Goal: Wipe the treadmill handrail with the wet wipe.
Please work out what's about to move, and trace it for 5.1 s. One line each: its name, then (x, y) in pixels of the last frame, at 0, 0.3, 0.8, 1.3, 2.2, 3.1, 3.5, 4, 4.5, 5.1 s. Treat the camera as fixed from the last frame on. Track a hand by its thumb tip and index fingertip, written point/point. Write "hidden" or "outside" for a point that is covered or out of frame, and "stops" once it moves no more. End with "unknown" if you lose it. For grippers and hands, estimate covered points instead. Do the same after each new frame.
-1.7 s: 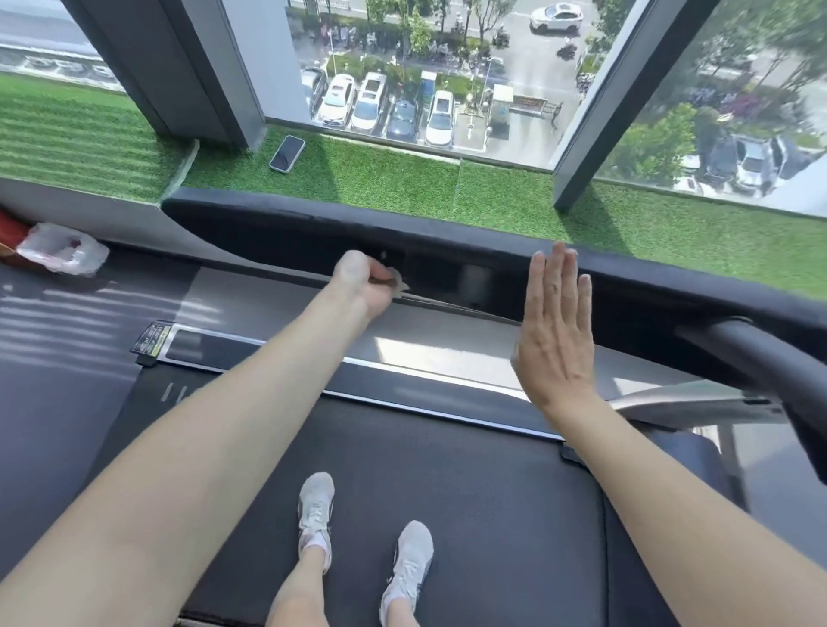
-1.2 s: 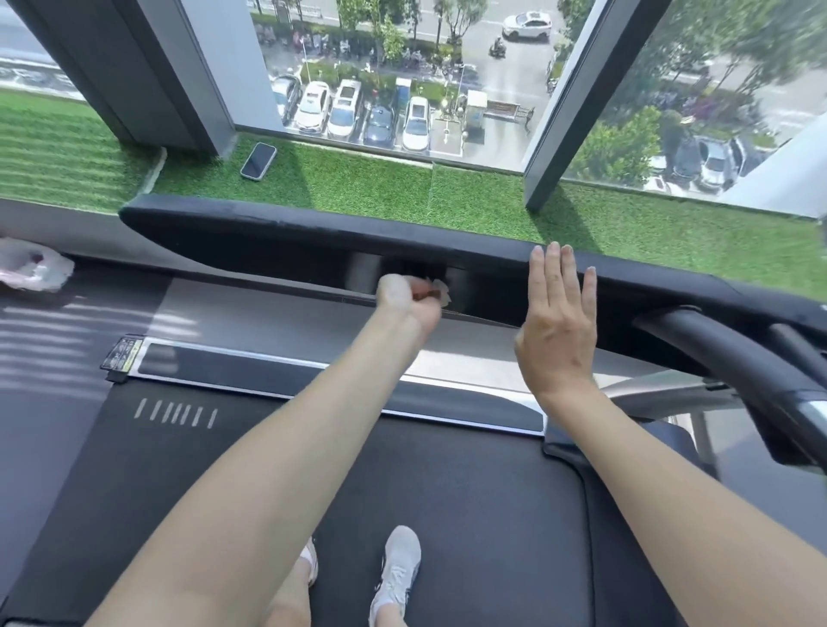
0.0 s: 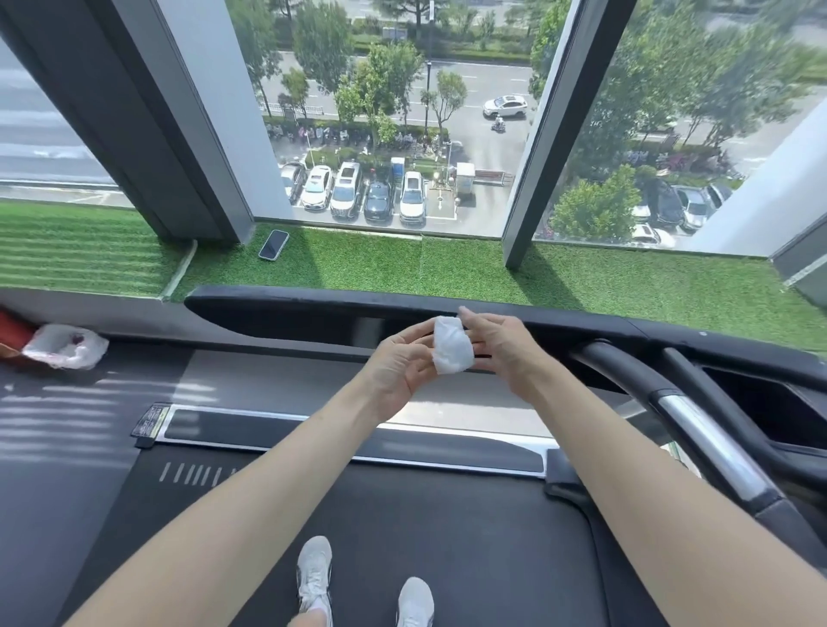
white wet wipe: (451, 345) (444, 351) (372, 352) (181, 321) (213, 297) (460, 312) (526, 321) (593, 332) (518, 372) (573, 341)
left hand: (438, 361)/(453, 325) (442, 375)/(440, 353) (384, 362)/(383, 357) (172, 316)/(187, 328) (213, 312)/(214, 305) (449, 335)/(451, 319) (516, 344)/(514, 326) (580, 348)/(589, 338) (513, 379)/(510, 370) (558, 345)/(561, 334)
right hand: (456, 318)/(450, 325) (448, 335)/(454, 331) (391, 328)/(381, 346) (334, 322)/(337, 286) (400, 339)/(400, 291) (572, 362)/(600, 322) (632, 346)/(616, 349) (643, 338)/(625, 335) (634, 344)/(621, 331) (630, 346)/(620, 335)

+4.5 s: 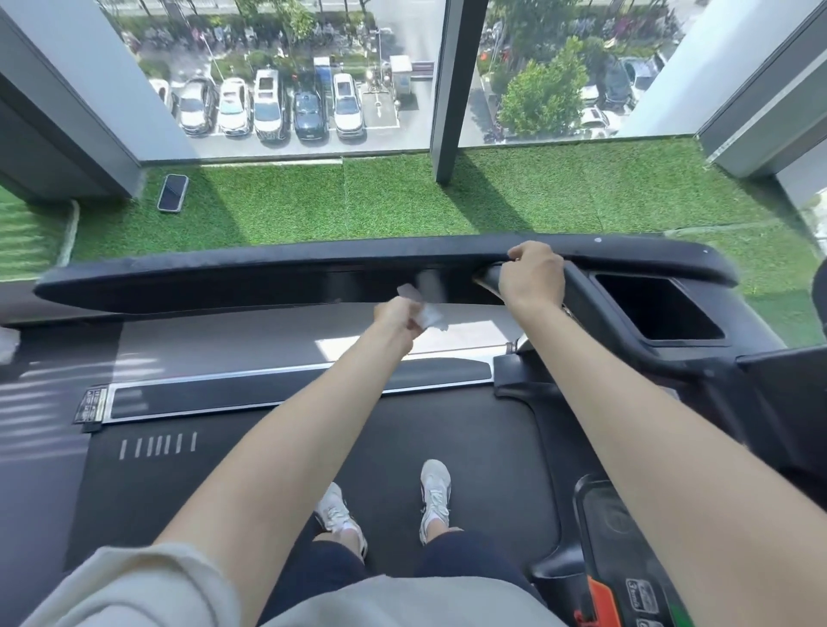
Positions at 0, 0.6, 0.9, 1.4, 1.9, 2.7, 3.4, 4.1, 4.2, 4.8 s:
white wet wipe: (423, 308) (471, 269) (309, 224) outside outside outside (99, 88) (231, 90) (250, 84) (454, 157)
left hand: (418, 317)/(416, 306) (456, 276)/(457, 264) (306, 228)/(303, 218) outside outside outside (82, 79)/(112, 84) (224, 87)/(239, 87) (244, 80)/(261, 81) (443, 156)/(463, 157)
right hand: (523, 266)/(514, 252) (520, 269)/(514, 256) (467, 251)/(465, 239) (93, 207)/(97, 212) outside/(15, 169) outside (119, 98)/(124, 94) (252, 105)/(262, 106) (257, 83)/(268, 81) (458, 173)/(472, 156)

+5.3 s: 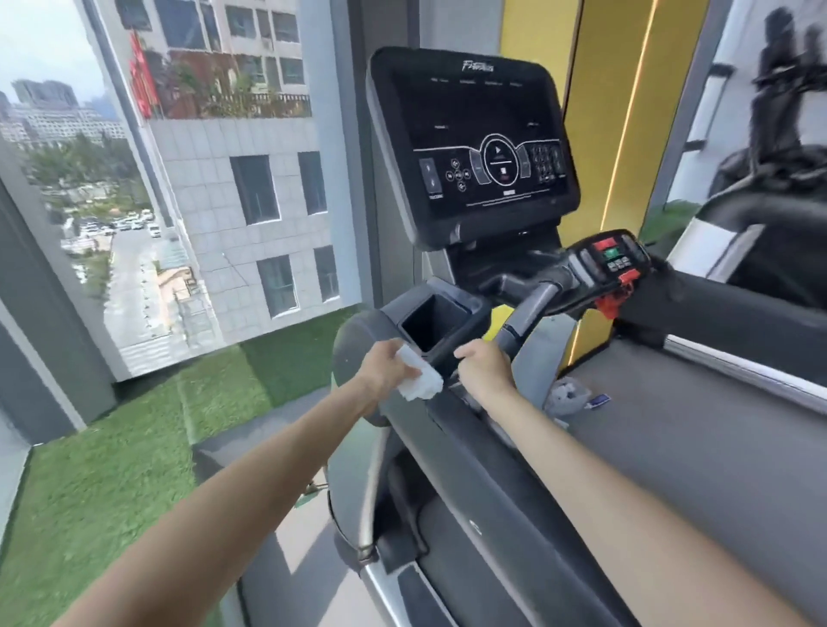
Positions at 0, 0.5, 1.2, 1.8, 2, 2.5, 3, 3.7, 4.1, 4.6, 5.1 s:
white wet wipe: (417, 374) (414, 344) (399, 345) (399, 366) (418, 391) (383, 344) (398, 358) (392, 341) (388, 336) (364, 313) (377, 320)
left hand: (416, 372)/(412, 358) (397, 347)/(409, 349) (400, 354)/(410, 347) (398, 385)/(409, 363) (412, 419)/(430, 392) (385, 353)/(395, 341) (390, 371)/(410, 358) (388, 353)/(404, 344) (384, 345)/(400, 341) (365, 317)/(375, 310) (373, 331)/(386, 321)
right hand: (475, 367)/(460, 358) (462, 371)/(456, 362) (457, 379)/(449, 366) (437, 399)/(441, 373) (436, 399)/(440, 372) (434, 376)/(440, 384) (435, 366)/(432, 367) (437, 358)/(435, 365) (429, 355)/(428, 360) (369, 384)/(376, 365) (368, 389)/(371, 352)

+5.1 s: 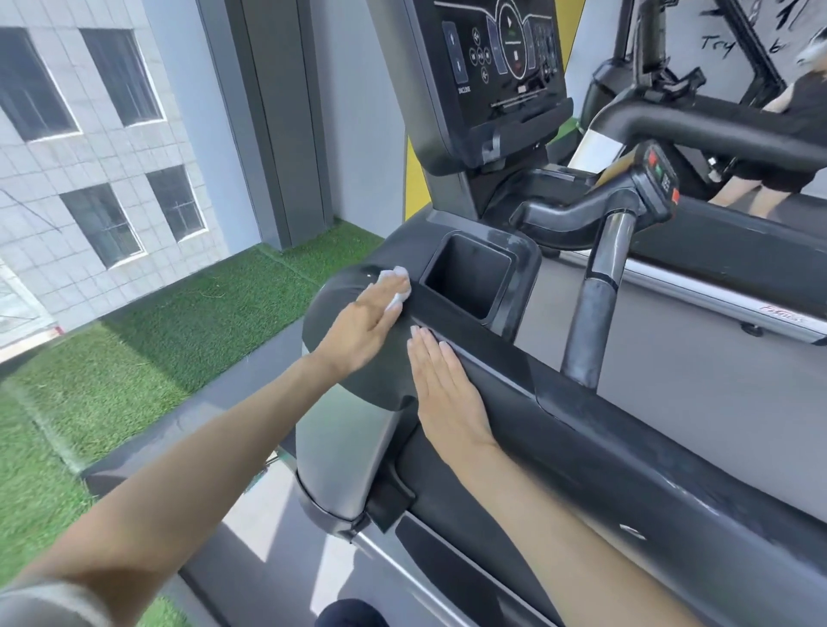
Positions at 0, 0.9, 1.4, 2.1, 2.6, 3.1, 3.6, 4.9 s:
white wet wipe: (395, 284) (362, 274) (345, 272) (329, 271) (360, 267) (317, 285) (305, 289) (319, 277)
left hand: (396, 302)/(405, 284) (363, 282)/(376, 277) (351, 275)/(357, 266) (337, 261)/(353, 275) (360, 269)/(376, 269) (315, 285)/(330, 277) (306, 282)/(328, 279) (319, 274)/(339, 282)
right hand: (415, 385)/(414, 336) (385, 356)/(379, 316) (385, 359)/(379, 316) (363, 341)/(358, 300) (354, 336)/(349, 294) (347, 329)/(343, 296) stops

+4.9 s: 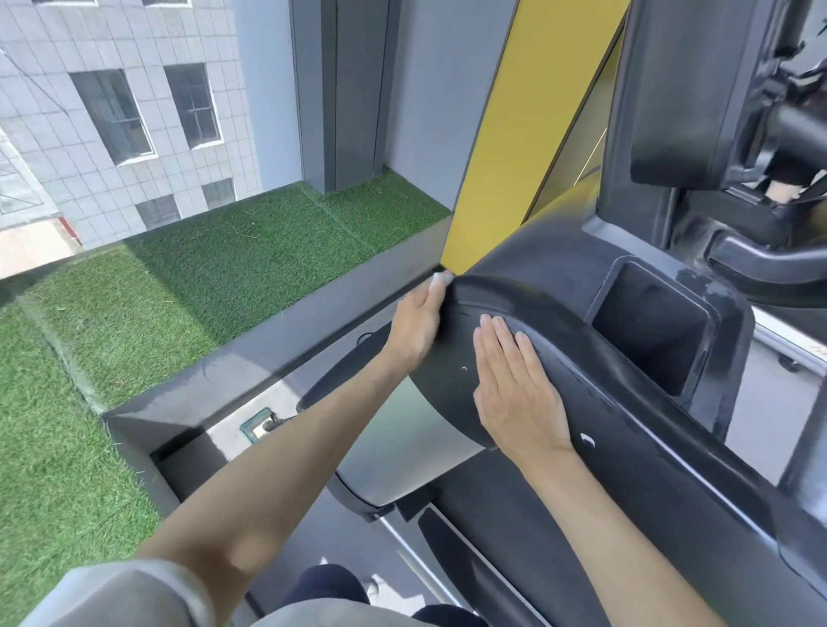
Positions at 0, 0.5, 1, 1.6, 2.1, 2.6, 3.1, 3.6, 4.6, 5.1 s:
white wet wipe: (441, 282) (473, 278) (560, 315) (588, 390) (495, 322) (422, 325) (452, 328) (392, 333) (474, 395) (445, 371)
left hand: (443, 279)/(464, 292) (474, 270)/(490, 278) (564, 318)/(567, 303) (595, 424)/(590, 374) (509, 353)/(496, 308) (439, 339)/(418, 311) (469, 351)/(452, 314) (397, 333)/(385, 323) (495, 426)/(477, 383) (461, 393)/(446, 358)
right hand: (490, 373)/(486, 322) (489, 372)/(487, 321) (572, 449)/(556, 408) (671, 548)/(645, 482) (574, 468)/(560, 408) (544, 453)/(527, 397) (541, 452)/(527, 397) (544, 454)/(529, 397) (539, 456)/(525, 400) (538, 456)/(525, 402)

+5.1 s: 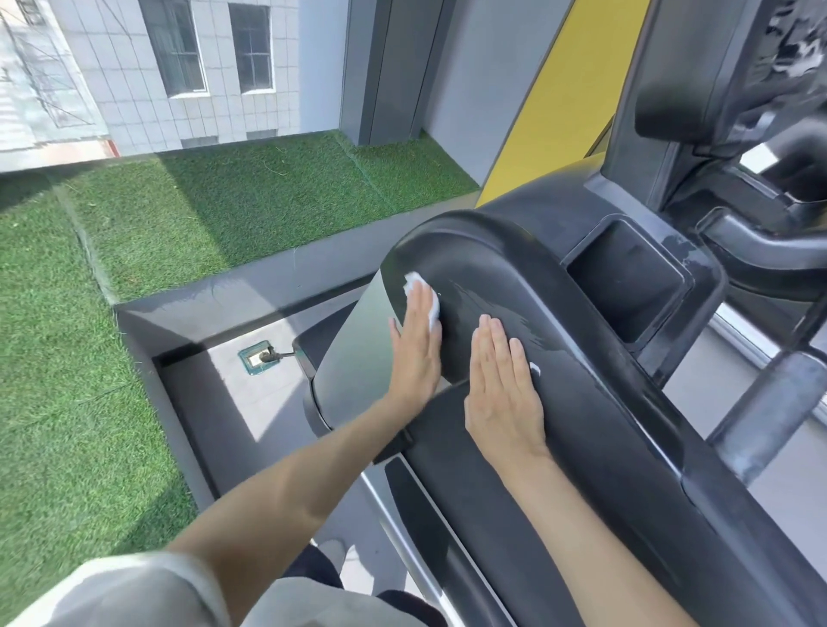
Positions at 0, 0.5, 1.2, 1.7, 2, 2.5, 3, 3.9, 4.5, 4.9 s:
white wet wipe: (421, 296) (432, 300) (410, 286) (401, 295) (397, 299) (471, 296) (510, 325) (502, 326) (454, 306) (461, 326)
left hand: (432, 320)/(425, 284) (442, 328)/(439, 290) (428, 297)/(416, 268) unknown
right hand: (486, 378)/(485, 327) (485, 378)/(485, 327) (481, 376)/(484, 325) (483, 372)/(487, 319) (477, 377)/(483, 325) (515, 399)/(512, 346) (568, 425)/(547, 371) (585, 422)/(568, 395) (577, 420)/(557, 376) (581, 420)/(559, 378)

